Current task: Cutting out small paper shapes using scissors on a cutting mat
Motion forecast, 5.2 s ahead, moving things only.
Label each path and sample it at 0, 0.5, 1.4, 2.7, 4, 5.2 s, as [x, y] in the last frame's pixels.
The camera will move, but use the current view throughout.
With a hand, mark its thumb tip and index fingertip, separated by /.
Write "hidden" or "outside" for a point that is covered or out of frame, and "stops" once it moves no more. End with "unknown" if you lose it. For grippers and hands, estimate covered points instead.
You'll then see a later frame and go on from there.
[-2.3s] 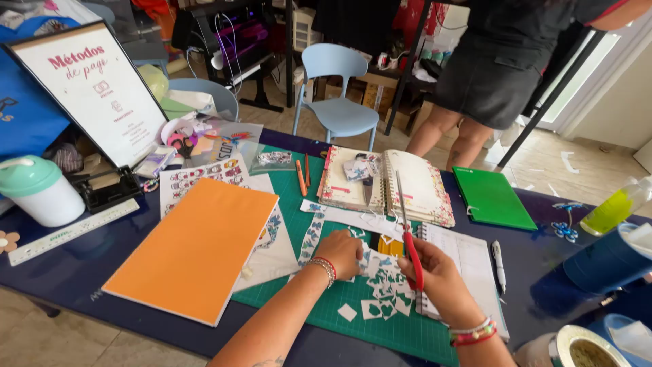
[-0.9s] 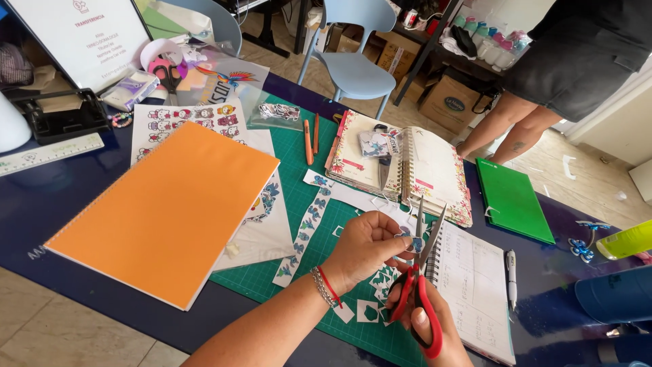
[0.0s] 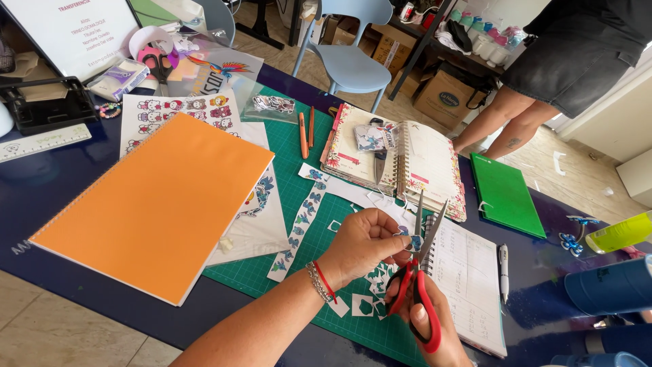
left hand: [409, 242]/[399, 237] [413, 242]/[402, 237] [406, 232]/[403, 230] [409, 240]/[405, 231] [408, 238]/[406, 230] [407, 228]/[408, 231]

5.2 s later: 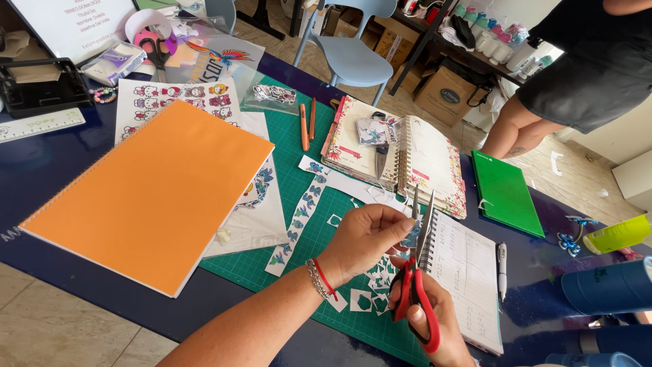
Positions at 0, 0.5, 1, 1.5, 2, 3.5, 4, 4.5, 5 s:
red-handled scissors: [413, 263] [418, 262] [422, 262] [426, 262] [425, 262] [421, 265] [401, 267] [402, 266] [410, 264]
small blue character cutout: [411, 234] [416, 242] [424, 244] [428, 243] [429, 243] [397, 220] [398, 227] [399, 228] [405, 226]
left hand: [410, 224]/[411, 228] [414, 236]/[412, 238] [419, 239]/[415, 241] [421, 244]/[416, 245] [422, 242]/[418, 245] [399, 224]/[396, 210] [406, 230]/[396, 224] [407, 231]/[397, 225] [410, 237]/[405, 225]
right hand: [413, 306]/[390, 264] [420, 306]/[395, 288] [425, 305]/[397, 282] [422, 301]/[402, 270] [419, 296]/[404, 268] [425, 301]/[393, 254] [401, 309]/[381, 260] [400, 308]/[381, 262] [407, 302]/[386, 261]

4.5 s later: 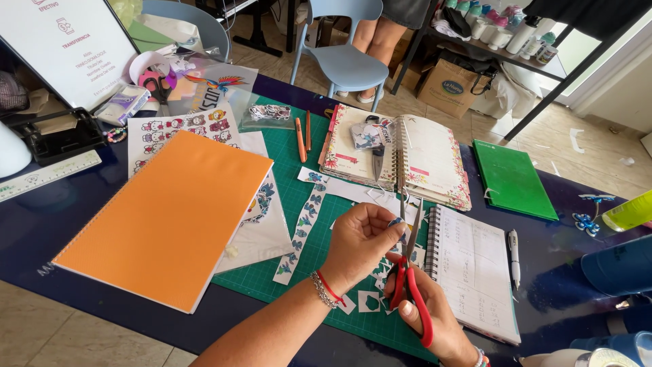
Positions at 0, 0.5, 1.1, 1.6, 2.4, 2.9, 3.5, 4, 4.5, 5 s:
red-handled scissors: [404, 261] [411, 259] [413, 261] [415, 260] [416, 260] [416, 256] [418, 258] [415, 258] stops
small blue character cutout: [396, 225] [402, 223] [407, 225] [407, 225] [408, 226] [410, 230] [412, 233] [408, 230] [406, 228] [411, 232]
left hand: [404, 227]/[395, 222] [408, 232]/[402, 222] [410, 237]/[408, 223] [410, 237]/[408, 223] [410, 235]/[409, 225] [411, 235]/[406, 229] [413, 239]/[408, 231] [407, 234]/[407, 227] [403, 230]/[406, 223] [407, 234]/[409, 229]
right hand: [403, 301]/[386, 260] [409, 295]/[390, 259] [413, 298]/[389, 265] [412, 295]/[390, 262] [412, 297]/[390, 262] [412, 296]/[392, 265] [413, 296]/[395, 266] [412, 296]/[391, 263] [409, 296]/[390, 266] [410, 299]/[389, 273]

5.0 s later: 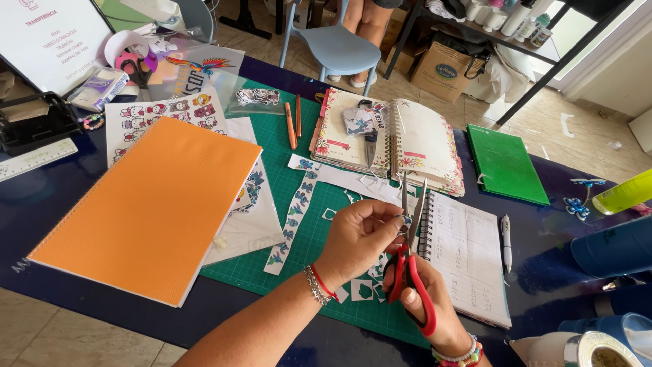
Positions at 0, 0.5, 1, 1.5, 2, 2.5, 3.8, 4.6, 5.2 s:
red-handled scissors: [406, 248] [407, 248] [408, 249] [411, 247] [411, 249] [410, 247] [437, 239] [441, 239] [461, 232]
small blue character cutout: [405, 220] [405, 220] [407, 221] [409, 225] [410, 223] [406, 220] [376, 192] hidden hidden
left hand: [401, 222]/[404, 217] [401, 222]/[404, 215] [404, 225]/[406, 220] [406, 227]/[404, 222] [406, 228]/[404, 224] [402, 225]/[406, 221] [372, 193]/[374, 183] [248, 184]/[269, 171] [245, 186]/[258, 197]
right hand: [405, 289]/[383, 262] [405, 289]/[383, 265] [407, 290]/[383, 264] [408, 289]/[387, 259] [406, 286]/[387, 256] [409, 289]/[387, 254] [428, 273]/[411, 237] [424, 266]/[415, 236] [443, 255]/[438, 229]

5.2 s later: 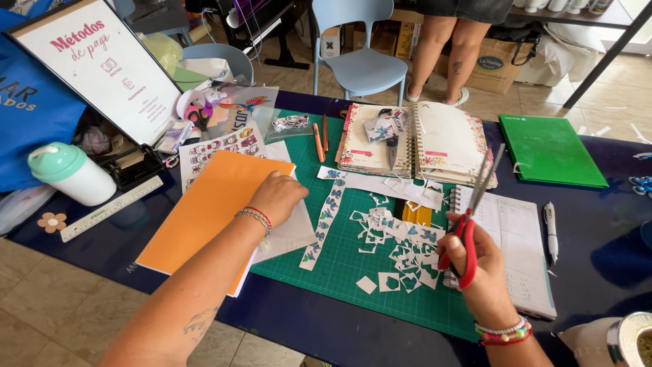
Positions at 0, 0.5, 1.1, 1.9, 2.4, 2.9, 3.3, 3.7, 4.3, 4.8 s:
red-handled scissors: [468, 216] [493, 213] [413, 250] [405, 240] [407, 239] [405, 238] [405, 238] [405, 236] [412, 235] [400, 240]
short paper strip with blue characters: [413, 231] [416, 235] [379, 167] [423, 212] [423, 210] [420, 207] [422, 206] [415, 225] stops
left hand: [280, 197]/[291, 205] [398, 235]/[392, 221] [369, 193]/[366, 185] [392, 214]/[391, 206] [393, 216]/[392, 206] [387, 208]/[391, 203] [389, 210]/[391, 203] [382, 204]/[392, 194] [388, 218]/[391, 198] [385, 209]/[383, 206]
right hand: [450, 238]/[447, 216] [475, 226]/[470, 212] [414, 275]/[400, 259] [401, 272]/[392, 248] [400, 267]/[393, 248] [399, 264]/[393, 250] [398, 263]/[393, 253] [400, 264]/[392, 247] [398, 262]/[398, 239] [395, 270]/[387, 248]

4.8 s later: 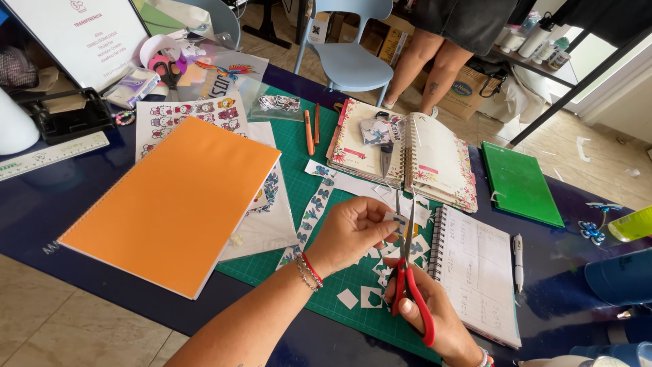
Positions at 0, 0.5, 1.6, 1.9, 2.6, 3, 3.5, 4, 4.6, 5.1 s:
small paper square with blue character: [396, 222] [399, 231] [397, 224] [401, 228] [404, 231] [406, 232] [407, 236] [409, 235] [405, 234] [407, 244]
left hand: [396, 226]/[392, 221] [396, 233]/[397, 226] [396, 229]/[397, 223] [400, 236]/[398, 227] [400, 236]/[395, 225] [399, 236]/[397, 225] [401, 240]/[398, 231] [402, 239]/[398, 231] [400, 236]/[399, 229] [404, 240]/[401, 234]
right hand: [403, 296]/[382, 265] [403, 301]/[382, 259] [402, 302]/[383, 266] [405, 303]/[383, 263] [407, 300]/[385, 264] [408, 301]/[385, 264] [414, 302]/[384, 262] [409, 297]/[387, 265] [405, 299]/[389, 264] [414, 304]/[390, 286]

